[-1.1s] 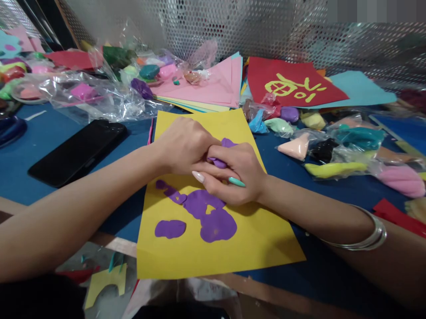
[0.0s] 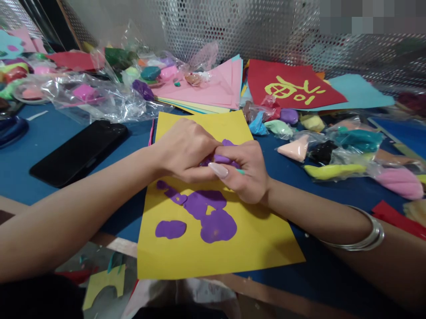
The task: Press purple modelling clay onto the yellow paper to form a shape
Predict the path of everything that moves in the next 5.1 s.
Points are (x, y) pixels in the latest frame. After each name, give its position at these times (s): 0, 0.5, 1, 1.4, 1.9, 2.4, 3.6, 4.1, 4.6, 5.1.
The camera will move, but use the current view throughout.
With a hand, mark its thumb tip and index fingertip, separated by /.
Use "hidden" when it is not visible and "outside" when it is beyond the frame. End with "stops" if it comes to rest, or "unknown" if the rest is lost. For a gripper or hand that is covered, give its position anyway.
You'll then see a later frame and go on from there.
small lump of purple modelling clay: (222, 160) (221, 163) (219, 166) (219, 168) (218, 170) hidden (214, 172) (212, 173) (213, 171) hidden
left hand: (225, 168)/(201, 162) (226, 171)/(200, 165) (218, 170)/(200, 167) (228, 166)/(202, 168) (218, 176)/(201, 167) (219, 165)/(199, 164) (206, 171)/(198, 165) (205, 173)/(199, 165) (212, 170)/(200, 163) (219, 163)/(208, 159)
right hand: (208, 165)/(230, 180) (206, 176)/(229, 181) (202, 173)/(223, 181) (205, 175)/(223, 187) (202, 178)/(227, 186) (204, 171)/(225, 181) (198, 175)/(221, 187) (196, 175)/(216, 186) (197, 174)/(211, 184) (198, 171)/(211, 180)

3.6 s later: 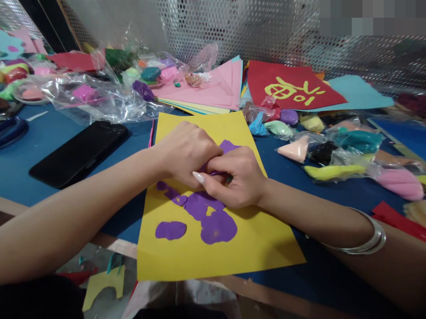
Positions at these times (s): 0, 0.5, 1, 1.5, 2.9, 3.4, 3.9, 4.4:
left hand: (207, 172)/(199, 166) (206, 174)/(200, 166) (213, 171)/(201, 163) (220, 164)/(208, 160) (214, 166)/(210, 160) (212, 168)/(212, 159) (209, 169)/(202, 163) (207, 168)/(203, 160)
right hand: (199, 176)/(222, 188) (197, 176)/(217, 187) (198, 175)/(212, 185) (199, 171)/(212, 181) (197, 172)/(210, 180) (196, 174)/(211, 183) (197, 173)/(215, 186) (195, 173)/(211, 185)

